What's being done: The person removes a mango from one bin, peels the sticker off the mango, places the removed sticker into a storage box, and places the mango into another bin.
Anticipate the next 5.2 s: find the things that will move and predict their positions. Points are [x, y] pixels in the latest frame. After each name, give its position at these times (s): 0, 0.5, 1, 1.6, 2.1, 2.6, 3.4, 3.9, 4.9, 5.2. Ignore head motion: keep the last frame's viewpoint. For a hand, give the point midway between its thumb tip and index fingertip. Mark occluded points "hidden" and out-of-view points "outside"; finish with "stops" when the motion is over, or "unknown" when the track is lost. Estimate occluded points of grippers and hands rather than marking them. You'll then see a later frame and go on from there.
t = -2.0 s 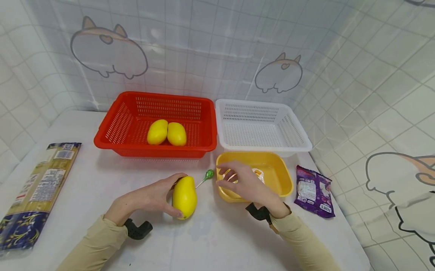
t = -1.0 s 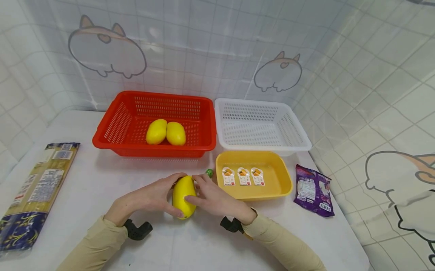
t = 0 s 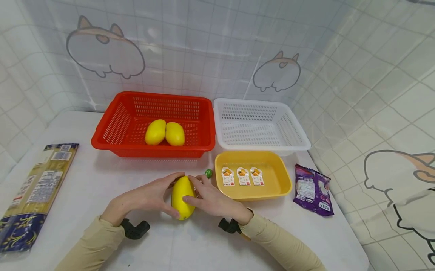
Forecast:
yellow mango: [183, 197] [183, 197] [183, 198] [183, 198] [182, 199] [181, 200] [180, 201] [179, 202] [180, 191] [182, 183]
left hand: [176, 194] [174, 190] [165, 174] [123, 141] [93, 136] stops
right hand: [178, 189] [178, 188] [178, 188] [178, 188] [178, 189] [175, 191] [172, 194] [171, 195] [172, 183] [175, 174]

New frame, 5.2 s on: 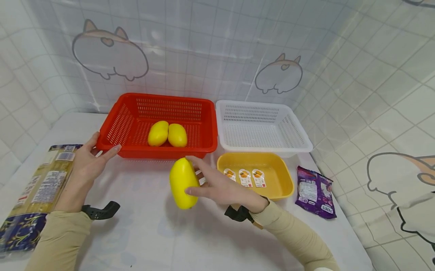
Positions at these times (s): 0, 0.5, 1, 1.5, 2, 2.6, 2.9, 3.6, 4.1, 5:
yellow mango: [184, 184] [186, 170] [187, 159] [187, 151] [188, 144] [188, 135] [188, 130] [189, 123] [190, 123] [194, 127]
right hand: [177, 175] [180, 160] [181, 149] [181, 142] [182, 134] [182, 124] [182, 120] [183, 113] [182, 113] [186, 117]

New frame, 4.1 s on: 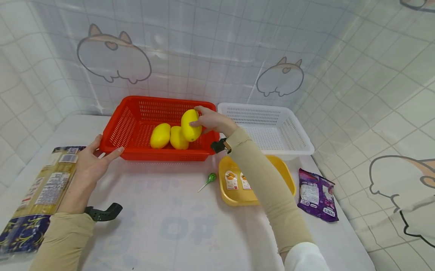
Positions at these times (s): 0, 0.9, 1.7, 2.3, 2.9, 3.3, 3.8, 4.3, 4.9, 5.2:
yellow mango: [192, 125] [195, 129] [194, 135] stops
right hand: [184, 115] [188, 119] [187, 126] [185, 129] [184, 131] [184, 130] [184, 127] [180, 123] stops

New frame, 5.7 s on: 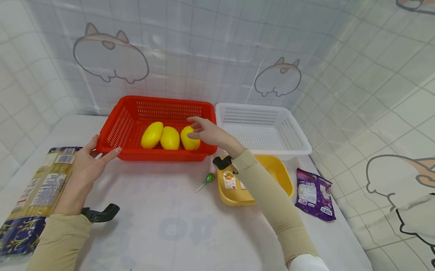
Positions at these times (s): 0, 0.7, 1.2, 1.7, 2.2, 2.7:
right hand: [180, 128] [187, 135] [194, 141] [209, 151] [229, 152] [244, 152]

